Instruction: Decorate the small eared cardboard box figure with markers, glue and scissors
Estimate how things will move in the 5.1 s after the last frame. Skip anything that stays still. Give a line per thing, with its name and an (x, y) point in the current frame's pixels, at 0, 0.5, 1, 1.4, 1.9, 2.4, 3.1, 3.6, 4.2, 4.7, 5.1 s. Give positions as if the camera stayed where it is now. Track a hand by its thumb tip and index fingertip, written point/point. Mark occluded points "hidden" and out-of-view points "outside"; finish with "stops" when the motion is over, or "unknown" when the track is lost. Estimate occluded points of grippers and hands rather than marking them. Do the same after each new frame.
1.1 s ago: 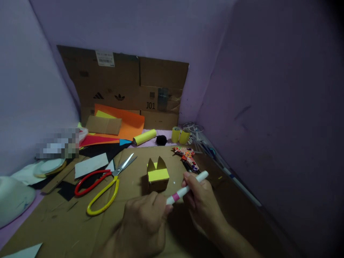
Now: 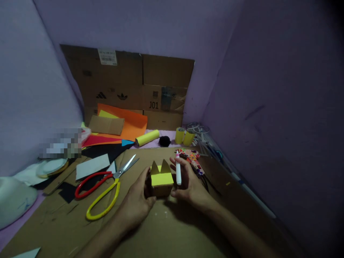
small eared cardboard box figure: (162, 183) (165, 182) (168, 184) (166, 182) (166, 181) (167, 177) (165, 178) (170, 175) (169, 179) (164, 183) (162, 183)
white marker with pink tip: (178, 173) (181, 175) (216, 185) (195, 198) (188, 180) (183, 184) (181, 183) (185, 180) (184, 182) (179, 185) (178, 187)
left hand: (160, 197)/(155, 166) (168, 194)/(164, 173) (169, 191)/(165, 177) (171, 191)/(167, 173) (170, 188)/(164, 173) (159, 179)/(149, 192) (141, 180)/(133, 192) (140, 174)/(138, 178) (144, 180)/(137, 191) (151, 183)/(152, 181) (146, 181)/(144, 190)
right hand: (170, 193)/(175, 161) (168, 178)/(174, 167) (221, 169)/(210, 184) (177, 189)/(176, 186) (171, 186)/(180, 163) (165, 192)/(179, 167) (163, 192)/(177, 166) (168, 185)/(181, 164) (168, 190)/(179, 167) (164, 194)/(174, 168) (160, 195)/(174, 169)

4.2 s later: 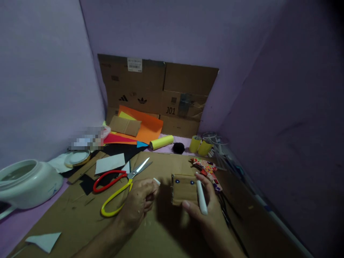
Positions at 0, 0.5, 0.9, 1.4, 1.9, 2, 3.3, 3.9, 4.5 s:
small eared cardboard box figure: (184, 189) (180, 192) (177, 192) (181, 189) (182, 188) (183, 187) (180, 188) stops
white marker with pink tip: (201, 196) (196, 199) (194, 200) (197, 196) (198, 196) (199, 196) (217, 212) (233, 215) (225, 218)
left hand: (160, 185)/(152, 196) (167, 190)/(167, 188) (162, 187)/(159, 196) (166, 191)/(170, 191) (148, 174)/(147, 187) (150, 174)/(150, 183) (180, 208)/(177, 185) (181, 205)/(176, 184) (182, 203)/(177, 184)
right hand: (184, 201)/(195, 177) (180, 204)/(191, 178) (175, 205)/(190, 179) (179, 201)/(192, 178) (180, 199)/(193, 177) (182, 199)/(193, 178) (187, 197)/(187, 197) (199, 197)/(201, 207) (194, 199)/(194, 209)

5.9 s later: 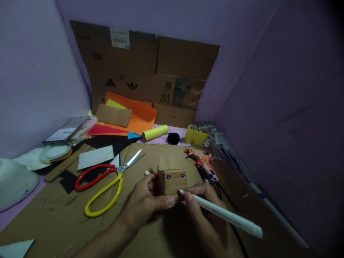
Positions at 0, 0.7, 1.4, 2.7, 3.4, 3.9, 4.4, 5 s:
white marker with pink tip: (219, 211) (218, 213) (225, 213) (219, 214) (221, 208) (221, 205) (229, 208) (222, 211)
right hand: (187, 193)/(187, 201) (184, 196)/(184, 204) (190, 192)/(189, 203) (186, 195)/(184, 203) (189, 191)/(191, 205) (190, 188)/(191, 201) (195, 188)/(197, 201) (188, 191)/(188, 202)

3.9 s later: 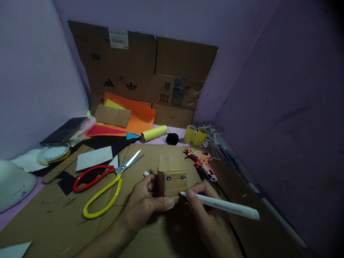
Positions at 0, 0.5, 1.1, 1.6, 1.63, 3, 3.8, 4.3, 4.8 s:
white marker with pink tip: (220, 205) (227, 208) (220, 211) (220, 211) (220, 211) (220, 208) (217, 209) (216, 209) (219, 204)
right hand: (189, 188)/(190, 202) (194, 188)/(195, 201) (187, 191)/(187, 203) (187, 193)/(188, 207) (186, 193)/(188, 207) (187, 190)/(187, 201) (185, 192)/(185, 203) (184, 193)/(186, 206) (188, 189)/(190, 203)

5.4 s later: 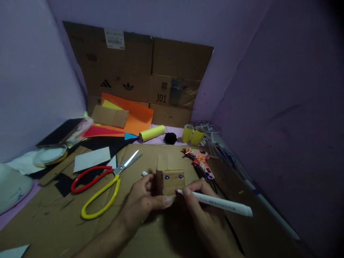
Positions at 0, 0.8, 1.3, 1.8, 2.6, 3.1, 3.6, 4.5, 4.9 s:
white marker with pink tip: (214, 201) (216, 201) (215, 202) (230, 197) (221, 203) (218, 204) (220, 201) (215, 202) (215, 204)
right hand: (184, 187)/(185, 198) (184, 187)/(186, 199) (185, 189)/(187, 202) (199, 181)/(198, 192) (190, 187)/(192, 199) (186, 186)/(185, 197) (189, 187)/(188, 194) (185, 188)/(184, 197) (184, 188)/(184, 196)

